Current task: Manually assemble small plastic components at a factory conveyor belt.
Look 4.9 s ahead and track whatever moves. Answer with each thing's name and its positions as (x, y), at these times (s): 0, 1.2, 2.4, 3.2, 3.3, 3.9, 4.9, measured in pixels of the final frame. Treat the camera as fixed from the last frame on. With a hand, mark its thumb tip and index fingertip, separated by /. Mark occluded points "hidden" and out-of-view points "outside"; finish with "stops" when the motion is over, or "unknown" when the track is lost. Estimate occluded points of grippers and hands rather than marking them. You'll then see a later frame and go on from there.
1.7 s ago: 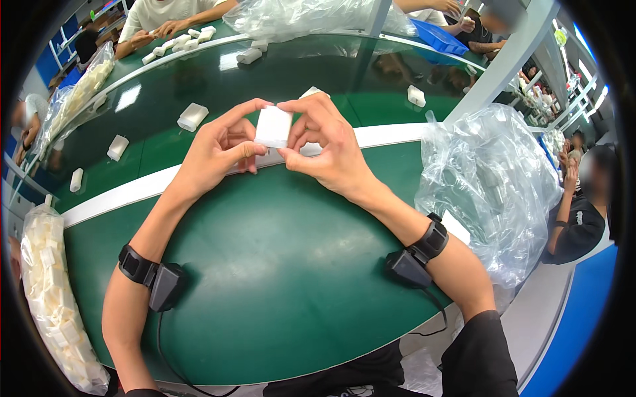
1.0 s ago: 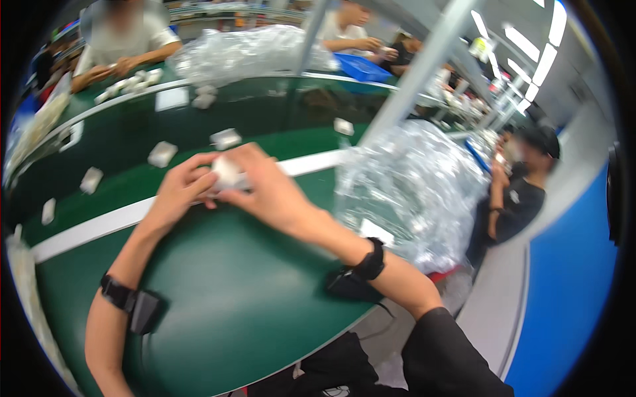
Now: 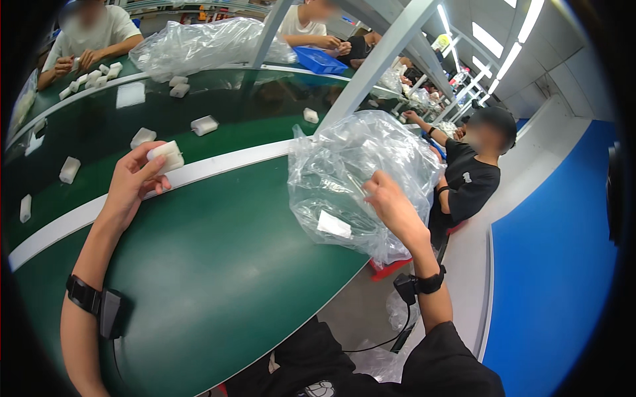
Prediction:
white charger plug: (166, 157) (143, 154) (162, 153) (163, 155) (163, 156) (163, 153) (165, 159)
left hand: (163, 156)/(170, 149) (144, 156)/(142, 151) (148, 164)/(145, 164) (147, 159)/(147, 150) (147, 160)/(147, 152) (146, 161)/(148, 153) (149, 165)/(149, 160)
right hand: (365, 205)/(363, 190) (164, 151)/(156, 149) (162, 156)/(159, 156) (167, 155)/(162, 148) (166, 156)/(162, 151) (165, 155)/(162, 148) (167, 158)/(162, 155)

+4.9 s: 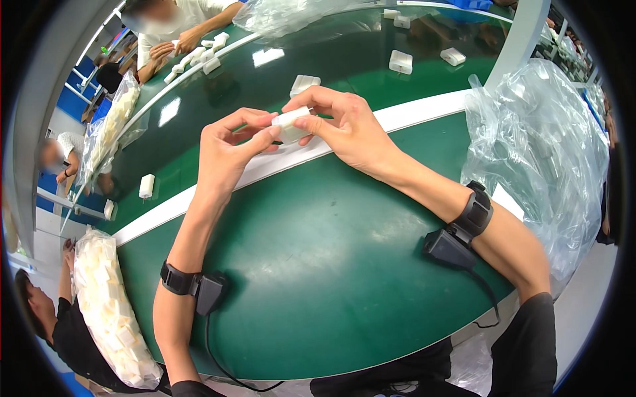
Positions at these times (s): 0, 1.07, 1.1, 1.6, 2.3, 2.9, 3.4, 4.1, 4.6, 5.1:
white charger plug: (291, 124) (279, 115) (279, 114) (280, 121) (279, 118) (279, 122) (280, 128) (273, 128) (278, 123) (382, 71)
white charger plug: (195, 154) (195, 154) (195, 154) (195, 154) (195, 154) (195, 154) (195, 154) (195, 154) (195, 154) (313, 78)
clear plastic sleeve: (291, 124) (279, 115) (279, 114) (280, 121) (279, 118) (279, 122) (280, 128) (273, 128) (278, 123) (382, 71)
left hand: (274, 130)/(274, 124) (279, 141)/(268, 97) (279, 141)/(268, 95) (286, 147)/(274, 109) (285, 147)/(271, 97) (278, 148)/(273, 112) (290, 152)/(280, 106) (287, 153)/(283, 102) (290, 143)/(272, 92) (287, 128)/(287, 110)
right hand: (294, 121)/(289, 117) (287, 141)/(284, 94) (286, 143)/(283, 96) (293, 142)/(282, 102) (306, 139)/(281, 96) (310, 137)/(284, 98) (307, 142)/(281, 97) (305, 148)/(283, 100) (308, 143)/(292, 94) (332, 102)/(337, 61)

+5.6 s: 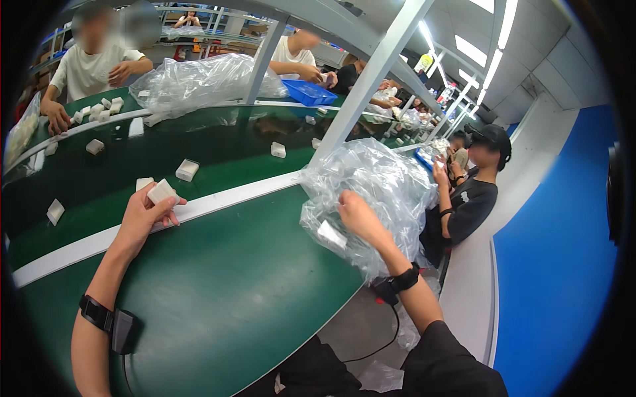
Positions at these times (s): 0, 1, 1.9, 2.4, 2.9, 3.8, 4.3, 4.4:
white charger plug: (162, 194) (138, 180) (148, 188) (147, 191) (147, 199) (165, 185) (163, 192) (164, 193)
left hand: (171, 197)/(170, 195) (129, 168)/(149, 162) (149, 190)/(148, 180) (149, 191)/(145, 184) (144, 190)/(146, 191) (153, 195)/(149, 176) (146, 194)/(144, 185) (146, 194)/(145, 189)
right hand: (336, 206)/(338, 204) (355, 182)/(360, 178) (171, 187)/(166, 173) (169, 189)/(163, 181) (167, 193)/(162, 184) (168, 194)/(162, 178) (168, 195)/(164, 184) (168, 194)/(165, 185)

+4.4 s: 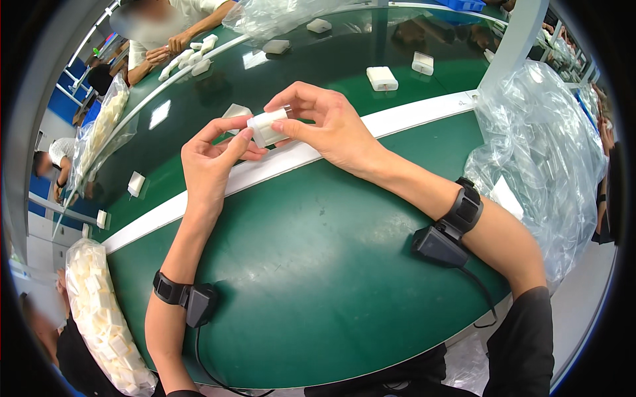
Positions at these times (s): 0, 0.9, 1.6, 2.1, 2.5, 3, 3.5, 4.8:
white charger plug: (268, 127) (271, 127) (269, 127) (277, 132) (267, 143) (259, 133) (258, 124) (271, 128)
clear plastic sleeve: (268, 127) (271, 127) (269, 127) (277, 132) (267, 143) (259, 133) (258, 124) (271, 128)
left hand: (247, 130)/(248, 122) (256, 136)/(257, 122) (251, 131)/(251, 119) (257, 137)/(260, 130) (265, 159)/(258, 121) (257, 144)/(250, 114) (263, 147)/(253, 100) (278, 157)/(260, 106)
right hand: (274, 128)/(272, 114) (276, 133)/(273, 118) (274, 125)/(265, 113) (281, 129)/(272, 118) (267, 141)/(271, 108) (261, 154)/(266, 118) (272, 149)/(263, 99) (286, 152)/(263, 101)

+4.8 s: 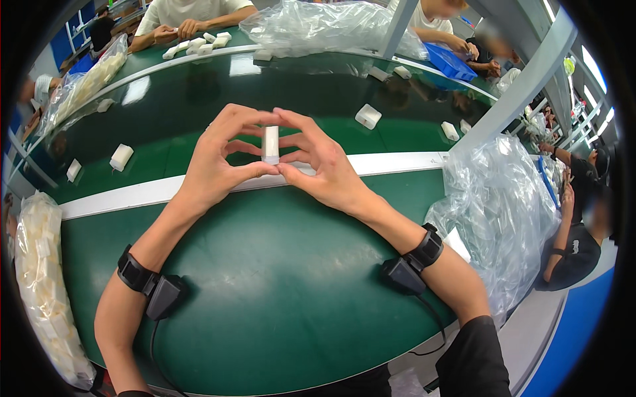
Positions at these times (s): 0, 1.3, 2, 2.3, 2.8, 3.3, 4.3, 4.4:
white charger plug: (270, 143) (355, 119) stops
white charger plug: hidden (254, 120) (256, 141) (256, 137) (248, 128) (249, 131) (272, 133) (273, 133)
clear plastic sleeve: (270, 143) (355, 119) stops
clear plastic sleeve: hidden hidden hidden hidden (284, 131) (273, 129) (265, 132) (265, 133)
left hand: (274, 170)/(274, 120) (244, 125)/(239, 112) (257, 122)/(267, 116) (264, 131)/(269, 118) (251, 124)/(254, 114) (246, 125)/(247, 117) (245, 132)/(243, 125) (247, 134)/(245, 126)
right hand: (283, 168)/(276, 116) (260, 137)/(266, 109) (489, 223)/(494, 214) (499, 219)/(497, 203) (300, 138)/(293, 125) (280, 130)/(272, 116) (280, 131)/(274, 117) (275, 136)/(270, 121)

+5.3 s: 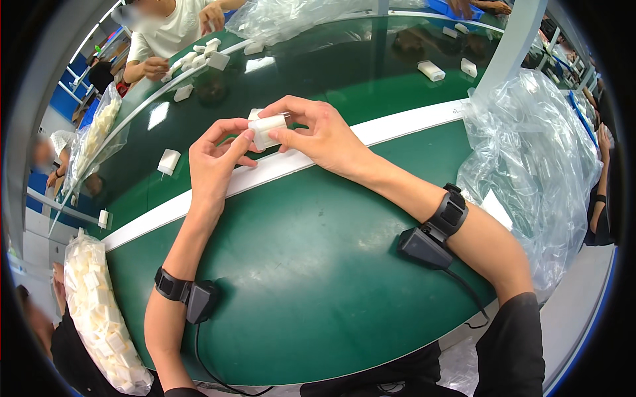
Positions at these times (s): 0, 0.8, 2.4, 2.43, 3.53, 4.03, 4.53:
white charger plug: (267, 131) (280, 137) (279, 135) (279, 136) (263, 126) (268, 131) (270, 126)
clear plastic sleeve: (267, 131) (280, 137) (279, 135) (279, 136) (263, 126) (268, 131) (270, 126)
left hand: (249, 132)/(252, 125) (262, 137)/(262, 134) (263, 140)/(267, 133) (262, 141)/(267, 131) (265, 151)/(253, 101) (268, 153)/(258, 124) (266, 148)/(256, 152)
right hand: (274, 134)/(267, 123) (280, 134)/(275, 127) (275, 127)/(278, 126) (275, 129)/(275, 126) (276, 150)/(269, 106) (277, 152)/(266, 108) (286, 147)/(269, 106)

